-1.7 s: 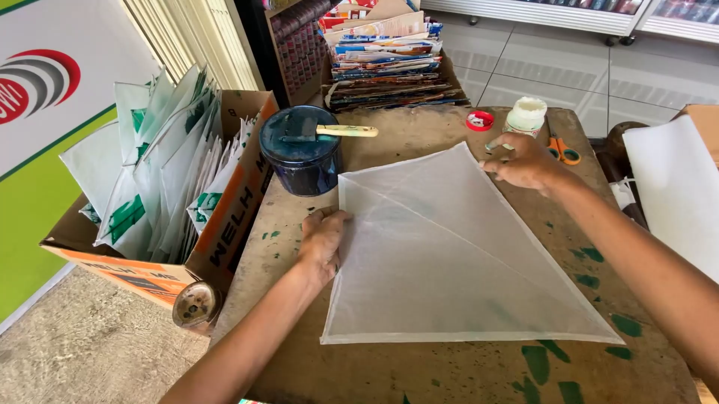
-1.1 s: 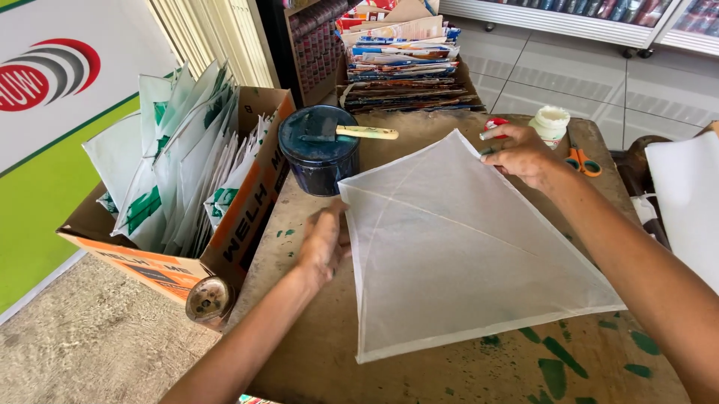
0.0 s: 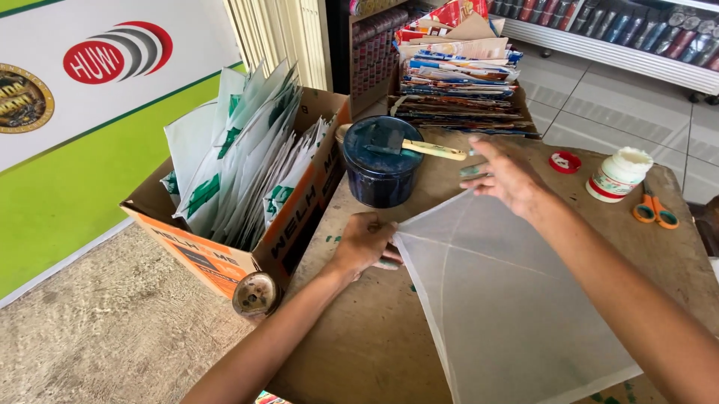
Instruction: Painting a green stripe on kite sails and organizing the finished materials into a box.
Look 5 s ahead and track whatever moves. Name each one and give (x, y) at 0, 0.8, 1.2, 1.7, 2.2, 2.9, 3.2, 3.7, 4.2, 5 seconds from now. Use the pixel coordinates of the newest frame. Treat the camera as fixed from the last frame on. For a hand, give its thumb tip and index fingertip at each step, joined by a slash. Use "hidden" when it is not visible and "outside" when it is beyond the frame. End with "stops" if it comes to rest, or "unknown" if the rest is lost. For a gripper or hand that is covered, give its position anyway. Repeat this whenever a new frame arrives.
white diamond kite: (511, 297) (519, 298) (532, 297) (521, 297) stops
paintbrush with yellow handle: (413, 146) (419, 135) (490, 156) (477, 228) (467, 223) (478, 218) (471, 228) (455, 228) (454, 230) (430, 221)
left hand: (402, 225)/(403, 230) (398, 235)/(396, 224) (397, 238)/(402, 227) (389, 233)/(396, 227) (384, 241)/(394, 233) (379, 241)/(393, 237) (371, 240)/(388, 241) stops
right hand: (471, 139)/(480, 151) (435, 127)/(438, 125) (518, 143)/(512, 150) (494, 216)/(497, 208) (485, 215)/(483, 202) (504, 196)/(500, 204) (492, 202)/(484, 207) (471, 210)/(467, 201) (470, 213)/(466, 201) (432, 208)/(421, 192)

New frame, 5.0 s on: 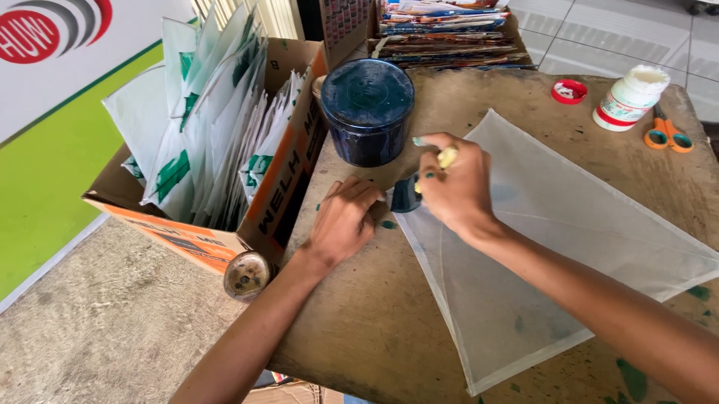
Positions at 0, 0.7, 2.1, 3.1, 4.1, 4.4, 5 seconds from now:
paintbrush with yellow handle: (425, 177) (412, 181) (435, 184) (526, 202) (538, 203) (583, 211) (687, 233)
left hand: (362, 205)/(383, 202) (365, 204)/(385, 204) (408, 240)/(387, 185) (405, 245)/(392, 187) (510, 273)/(517, 170) (514, 275)/(524, 181) (509, 278)/(518, 181)
right hand: (426, 162)/(412, 145) (412, 167)/(407, 152) (444, 166)/(433, 155) (538, 184)/(522, 171) (555, 183)/(537, 171) (600, 192)/(582, 176) (715, 214)/(690, 191)

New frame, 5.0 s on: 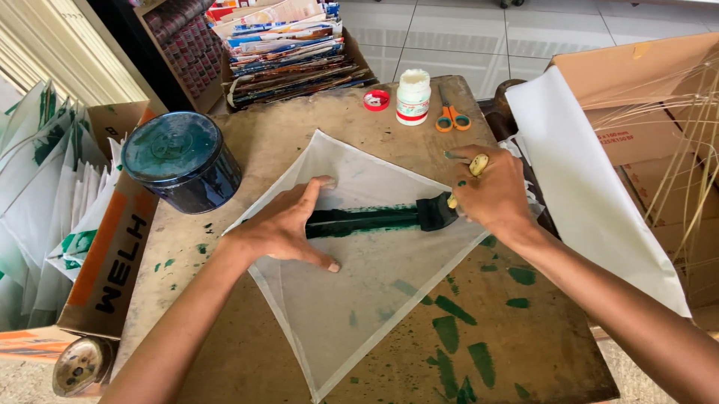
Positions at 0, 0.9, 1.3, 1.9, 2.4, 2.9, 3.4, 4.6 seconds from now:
paintbrush with yellow handle: (453, 194) (474, 193) (508, 196) (512, 196) (531, 195) (547, 192) (515, 158) (227, 125)
left hand: (335, 276)/(331, 186) (429, 261)/(417, 178) (431, 265)/(421, 183) (457, 262)/(448, 186) (455, 263)/(445, 188) (453, 263)/(446, 188) (413, 230)/(404, 166) (188, 187)/(106, 147)
right hand: (462, 174)/(445, 161) (490, 173)/(472, 159) (528, 172)/(506, 156) (538, 173)/(513, 157) (556, 174)/(534, 156) (573, 172)/(549, 154) (533, 122)/(509, 103) (228, 89)/(247, 97)

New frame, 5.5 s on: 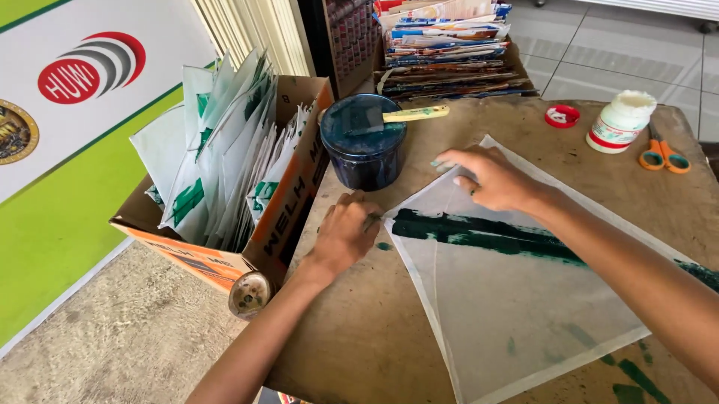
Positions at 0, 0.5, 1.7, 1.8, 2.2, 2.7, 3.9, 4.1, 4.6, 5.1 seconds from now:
white diamond kite: (522, 269) (527, 275) (483, 303) (456, 304) (386, 289) (361, 276) (370, 238) (355, 214) (316, 90) (278, 6)
left hand: (378, 228)/(381, 221) (380, 223)/(383, 215) (351, 167)/(352, 168) (350, 154)/(353, 155) (351, 135)/(352, 128) (340, 109)/(340, 106) (206, 114)/(218, 111) (148, 112)/(162, 107) (35, 182)/(47, 175) outside
right hand: (459, 181)/(440, 165) (446, 180)/(429, 175) (401, 164)/(388, 152) (392, 153)/(380, 142) (365, 140)/(358, 109) (339, 122)/(333, 96) (369, 69)/(357, 56) (367, 54)/(352, 33) outside outside

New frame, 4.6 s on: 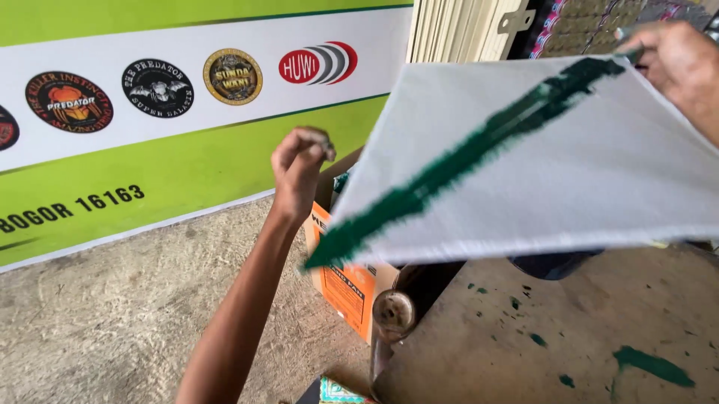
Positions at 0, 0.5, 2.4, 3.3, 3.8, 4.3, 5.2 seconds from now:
white diamond kite: (517, 163) (486, 71) (392, 89) (373, 90) (407, 96) (426, 100) (388, 116)
left hand: (318, 149)/(326, 147) (278, 131)/(265, 123) (299, 174)/(296, 175) (298, 180)/(296, 181) (298, 184)/(294, 185) (294, 188)/(294, 189) (306, 197)/(305, 198)
right hand: (621, 47)/(620, 46) (587, 18)/(574, 18) unknown

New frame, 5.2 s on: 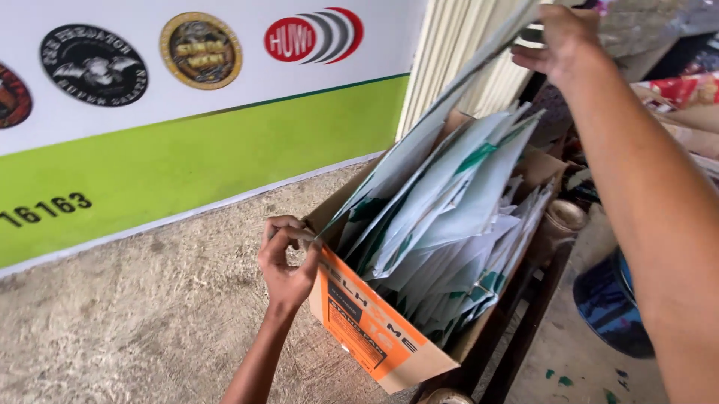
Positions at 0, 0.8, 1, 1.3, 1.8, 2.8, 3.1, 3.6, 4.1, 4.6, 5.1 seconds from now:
white diamond kite: (427, 129) (424, 158) (421, 161) (402, 155) (402, 155) (402, 155) (402, 155) hidden hidden hidden hidden
left hand: (313, 241)/(312, 243) (326, 235)/(316, 227) (324, 236)/(313, 228) (323, 235)/(313, 228) (321, 224)/(322, 215) (417, 237)/(441, 206) outside outside outside outside outside
right hand: (542, 1)/(544, 1) (507, 48)/(501, 57) (508, 48)/(498, 59) (511, 50)/(506, 55) (560, 90)/(569, 71) outside outside outside outside outside outside

